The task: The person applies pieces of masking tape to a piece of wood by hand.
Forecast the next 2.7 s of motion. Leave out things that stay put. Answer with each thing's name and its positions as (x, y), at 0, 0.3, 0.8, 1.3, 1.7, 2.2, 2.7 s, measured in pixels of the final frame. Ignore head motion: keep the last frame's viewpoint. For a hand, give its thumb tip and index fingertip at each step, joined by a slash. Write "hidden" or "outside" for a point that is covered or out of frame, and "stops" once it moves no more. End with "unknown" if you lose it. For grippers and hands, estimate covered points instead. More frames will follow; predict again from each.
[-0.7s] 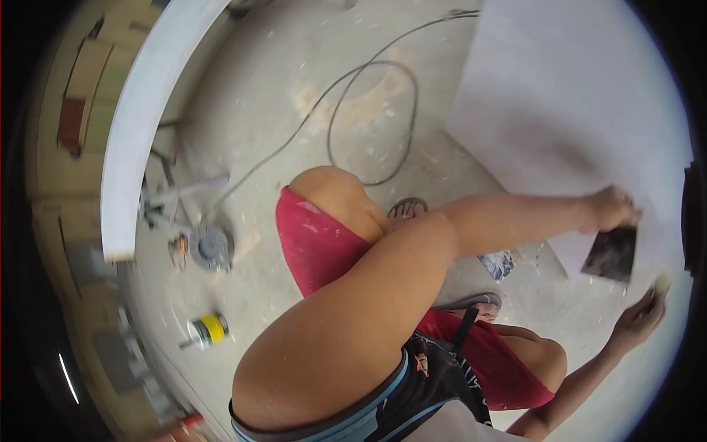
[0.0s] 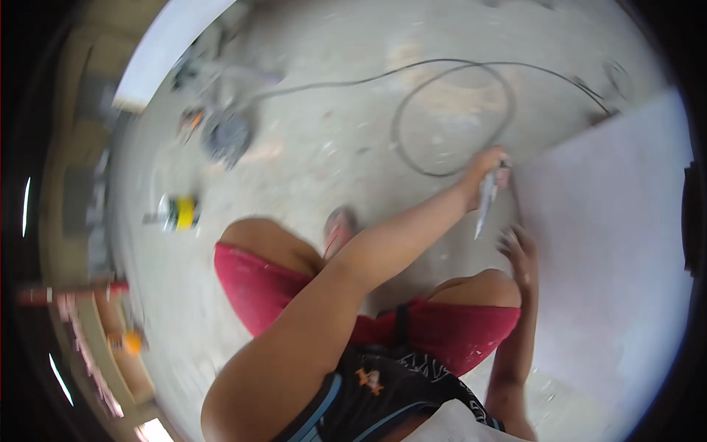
metal putty scraper with pale handle: (486, 201) (519, 204) (418, 228) hidden hidden hidden hidden
left hand: (504, 153)/(504, 161) (539, 168)/(540, 171) (452, 188)/(446, 181) unknown
right hand: (511, 237)/(510, 227) (541, 208)/(539, 206) (484, 201)/(483, 207) unknown

